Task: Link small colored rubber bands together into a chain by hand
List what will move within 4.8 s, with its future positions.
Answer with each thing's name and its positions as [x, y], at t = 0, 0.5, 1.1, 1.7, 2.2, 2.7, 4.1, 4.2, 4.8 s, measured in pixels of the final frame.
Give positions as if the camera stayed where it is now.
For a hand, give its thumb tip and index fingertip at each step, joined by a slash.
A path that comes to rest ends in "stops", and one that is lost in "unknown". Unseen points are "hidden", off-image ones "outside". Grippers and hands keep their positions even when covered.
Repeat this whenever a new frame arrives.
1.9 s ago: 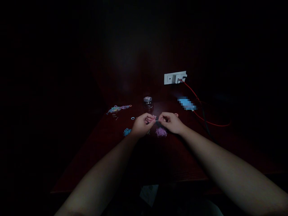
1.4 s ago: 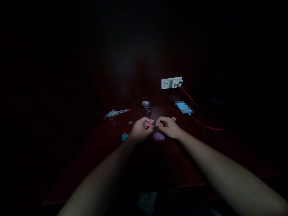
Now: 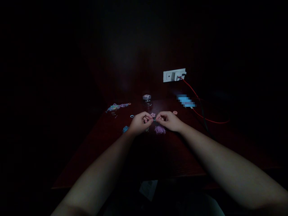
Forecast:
light purple rubber band: [116, 116] [116, 116] [116, 116] [116, 116] [116, 116] [113, 116] [150, 111] [156, 111] [155, 117]
left hand: [153, 120]/[152, 119] [153, 120]/[152, 119] [144, 124]/[144, 122] [145, 127]/[145, 125] [144, 126]/[144, 125] [110, 118]/[112, 115] [147, 110]/[148, 115] [153, 111]/[153, 115] [153, 119]/[153, 119]
right hand: [156, 121]/[156, 121] [156, 120]/[157, 121] [158, 118]/[158, 119] [157, 119]/[157, 119] [157, 119]/[157, 119] [159, 117]/[158, 114] [159, 115]/[157, 116] stops

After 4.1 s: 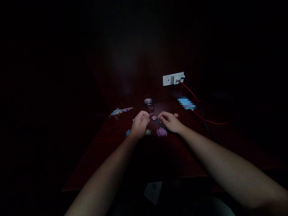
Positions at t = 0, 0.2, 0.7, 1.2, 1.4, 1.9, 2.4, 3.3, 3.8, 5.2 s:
light purple rubber band: [151, 115] [156, 114] [156, 121] [157, 121] [157, 121] [156, 121] [156, 121] hidden hidden hidden
left hand: [148, 114]/[149, 119] [154, 115]/[154, 118] [154, 122]/[155, 122] [157, 122]/[156, 123] stops

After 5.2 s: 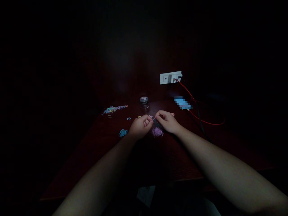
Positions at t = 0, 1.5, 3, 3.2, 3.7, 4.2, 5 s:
small rubber band chain: [154, 119] [153, 121] [155, 124] [155, 125] [155, 126] [154, 125] [155, 122]
left hand: [153, 122]/[152, 123] [152, 127]/[151, 127] [145, 123]/[147, 126] [145, 123]/[147, 126] [146, 123]/[147, 126] [146, 124]/[146, 127] [113, 121]/[111, 118]
right hand: [155, 117]/[156, 120] [155, 118]/[155, 121] [155, 125]/[159, 128] [155, 126]/[159, 128] [155, 126]/[158, 127] [154, 125]/[158, 127] [154, 122]/[159, 125]

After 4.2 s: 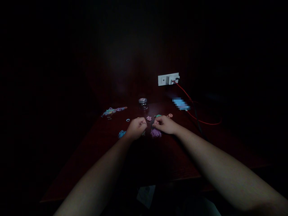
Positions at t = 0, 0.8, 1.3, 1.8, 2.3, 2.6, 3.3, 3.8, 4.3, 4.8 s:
small rubber band chain: [152, 125] [153, 123] [153, 123] [153, 123] [153, 122] [152, 122] [154, 116] [153, 118] [152, 120] [151, 120]
pink rubber band: hidden hidden [115, 121] [121, 121] [122, 118] [138, 118] [147, 112] [151, 118] stops
left hand: [145, 125]/[145, 128] [112, 123]/[110, 120] [117, 122]/[114, 118] [119, 122]/[119, 119] [121, 118]/[121, 119] [136, 119]/[136, 120] [145, 112]/[146, 113] [149, 119]/[150, 120] stops
right hand: [153, 126]/[156, 128] [153, 123]/[157, 126] [153, 122]/[158, 126] [153, 122]/[157, 126] [153, 122]/[158, 126] [152, 123]/[153, 123] [154, 118]/[154, 117] [153, 120]/[153, 116] [153, 121]/[152, 121] [152, 122]/[152, 122]

